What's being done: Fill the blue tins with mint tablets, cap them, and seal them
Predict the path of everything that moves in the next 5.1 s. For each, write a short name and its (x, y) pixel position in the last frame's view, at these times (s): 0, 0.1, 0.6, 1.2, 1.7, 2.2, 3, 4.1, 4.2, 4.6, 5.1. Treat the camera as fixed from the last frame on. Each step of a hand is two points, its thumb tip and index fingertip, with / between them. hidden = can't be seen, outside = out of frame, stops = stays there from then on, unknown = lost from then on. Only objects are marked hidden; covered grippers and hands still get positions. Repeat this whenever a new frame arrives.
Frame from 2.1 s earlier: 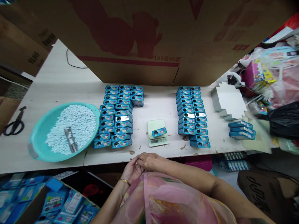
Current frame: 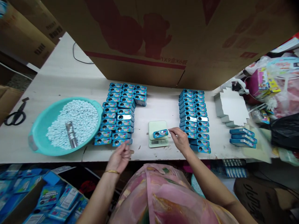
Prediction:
handful of mint tablets: hidden hidden hidden (58, 132) (114, 149) (148, 162) (149, 157) (139, 172) (139, 172) (141, 170) (144, 172)
left hand: (127, 145)/(129, 142) (105, 138)/(103, 134) (95, 127)/(92, 125) (50, 129)/(57, 127) (113, 143)/(114, 140) (150, 154)/(154, 151) (149, 150)/(151, 149) (140, 164)/(140, 163) (139, 164)/(140, 163) (141, 162)/(143, 161) (146, 162)/(148, 160)
right hand: (171, 133)/(168, 132) (178, 135)/(175, 134) (179, 148)/(176, 146) (169, 155)/(168, 151) (134, 162)/(130, 159) (157, 164)/(156, 164) (159, 137)/(155, 137) (168, 135)/(164, 133) (167, 135)/(163, 133) (157, 136)/(154, 136) (150, 172)/(147, 170)

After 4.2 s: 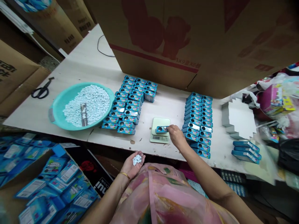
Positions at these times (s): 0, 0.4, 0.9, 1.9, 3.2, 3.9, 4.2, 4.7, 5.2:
blue mint tin: (162, 130) (159, 130) (163, 129) (163, 129) (155, 113) (148, 97) stops
blue mint tin: (191, 138) (191, 138) (191, 138) (191, 138) (191, 138) (194, 143) (185, 137) (163, 128) (163, 128)
handful of mint tablets: (137, 160) (139, 158) (141, 160) (148, 143) (125, 157) (134, 150) (138, 151) (138, 151) (140, 161)
left hand: (139, 152)/(140, 152) (141, 151)/(142, 151) (145, 152)/(148, 150) (150, 138)/(153, 136) (127, 151)/(130, 146) (136, 146)/(138, 141) (139, 146)/(142, 141) (140, 145)/(143, 142) (143, 152)/(146, 152)
right hand: (169, 131)/(165, 129) (160, 130)/(157, 129) (148, 161)/(145, 158) (158, 135)/(156, 134) (158, 115)/(157, 109) (191, 143)/(191, 139) (187, 139)/(185, 139) (154, 140)/(151, 137) (145, 160)/(143, 158)

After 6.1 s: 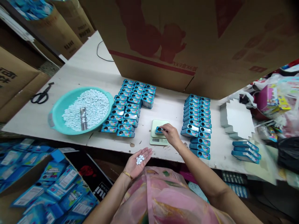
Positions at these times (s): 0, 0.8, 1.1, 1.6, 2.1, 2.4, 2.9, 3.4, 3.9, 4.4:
blue mint tin: (161, 131) (161, 131) (160, 130) (144, 106) stops
blue mint tin: (201, 154) (201, 154) (201, 154) (201, 154) (199, 152) (190, 151) (162, 129) stops
handful of mint tablets: (140, 159) (140, 167) (139, 161) (127, 162) (136, 157) (140, 158) (139, 158) (140, 160) (141, 155) (139, 156)
left hand: (143, 151)/(147, 148) (145, 158)/(146, 158) (142, 154)/(146, 154) (131, 154)/(133, 152) (139, 152)/(142, 149) (144, 152)/(146, 150) (142, 151)/(145, 149) (143, 151)/(145, 152) (144, 147)/(148, 145) (142, 148)/(146, 147)
right hand: (162, 131)/(159, 128) (143, 165)/(138, 165) (162, 137)/(160, 129) (150, 108)/(147, 104) (200, 155)/(200, 152) (193, 154)/(190, 154) (159, 135)/(157, 133) (146, 159)/(143, 157) (159, 139)/(156, 136) (165, 131)/(161, 130)

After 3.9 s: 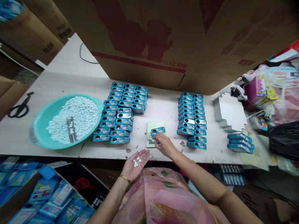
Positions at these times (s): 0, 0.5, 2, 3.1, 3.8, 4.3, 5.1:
blue mint tin: (158, 131) (158, 131) (156, 132) (137, 112) stops
blue mint tin: (186, 131) (186, 131) (186, 131) (183, 131) (155, 134) stops
handful of mint tablets: (137, 162) (136, 164) (124, 165) (130, 160) (135, 163) (135, 158) (137, 149)
left hand: (139, 153)/(144, 151) (137, 155)/(142, 152) (124, 161)/(125, 158) (130, 157)/(131, 155) (134, 158)/(136, 155) (136, 161)/(142, 158) (135, 145)/(137, 144)
right hand: (154, 143)/(151, 140) (160, 135)/(156, 133) (158, 134)/(155, 130) (186, 133)/(185, 133) (141, 160)/(137, 156) (138, 172)/(135, 170) (158, 137)/(155, 130)

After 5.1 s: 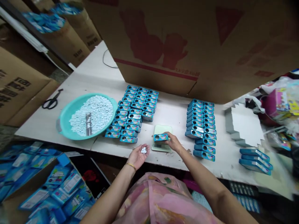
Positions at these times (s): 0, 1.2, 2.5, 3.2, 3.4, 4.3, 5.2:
blue mint tin: (161, 138) (163, 136) (163, 136) (147, 120) stops
blue mint tin: (194, 134) (194, 134) (194, 134) (190, 132) (193, 133) (186, 137) (186, 137)
pale green digital scale: (162, 139) (162, 139) (162, 139) (162, 139) (170, 138) (176, 138) (176, 138)
handful of mint tablets: (144, 150) (142, 147) (140, 151) (146, 147) (148, 149) (156, 155) (161, 149)
left hand: (143, 146)/(145, 145) (141, 142)/(143, 141) (139, 147)/(141, 144) (149, 141)/(150, 139) (161, 138)/(162, 135) (157, 151)/(159, 148) (162, 146)/(164, 141)
right hand: (165, 141)/(163, 134) (166, 138)/(166, 133) (167, 140)/(167, 133) (186, 134)/(184, 130) (194, 135)/(193, 135) (192, 140)/(190, 136) (180, 146)/(176, 139)

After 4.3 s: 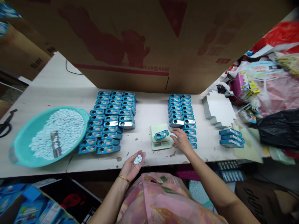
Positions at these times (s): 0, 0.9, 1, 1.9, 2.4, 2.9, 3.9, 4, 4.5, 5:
blue mint tin: (162, 135) (162, 135) (162, 135) (162, 135) (162, 135) (162, 135) (158, 135) (158, 136) (130, 134) (125, 130)
handful of mint tablets: (138, 159) (142, 151) (143, 153) (150, 146) (147, 145) (132, 156) (120, 162) (119, 164) (106, 172) (115, 169)
left hand: (138, 155)/(140, 151) (142, 148)/(145, 143) (144, 147)/(147, 143) (151, 141)/(154, 138) (148, 141)/(151, 138) (132, 151)/(134, 146) (121, 159)/(123, 153) (119, 160)/(122, 154) (107, 167)/(110, 160) (115, 164)/(117, 158)
right hand: (171, 135)/(169, 132) (159, 144)/(154, 138) (152, 152)/(147, 147) (155, 146)/(151, 145) (163, 134)/(159, 133) (172, 134)/(168, 130) (164, 136)/(162, 136) (162, 136)/(160, 135) (134, 136)/(131, 130) (174, 125)/(173, 124)

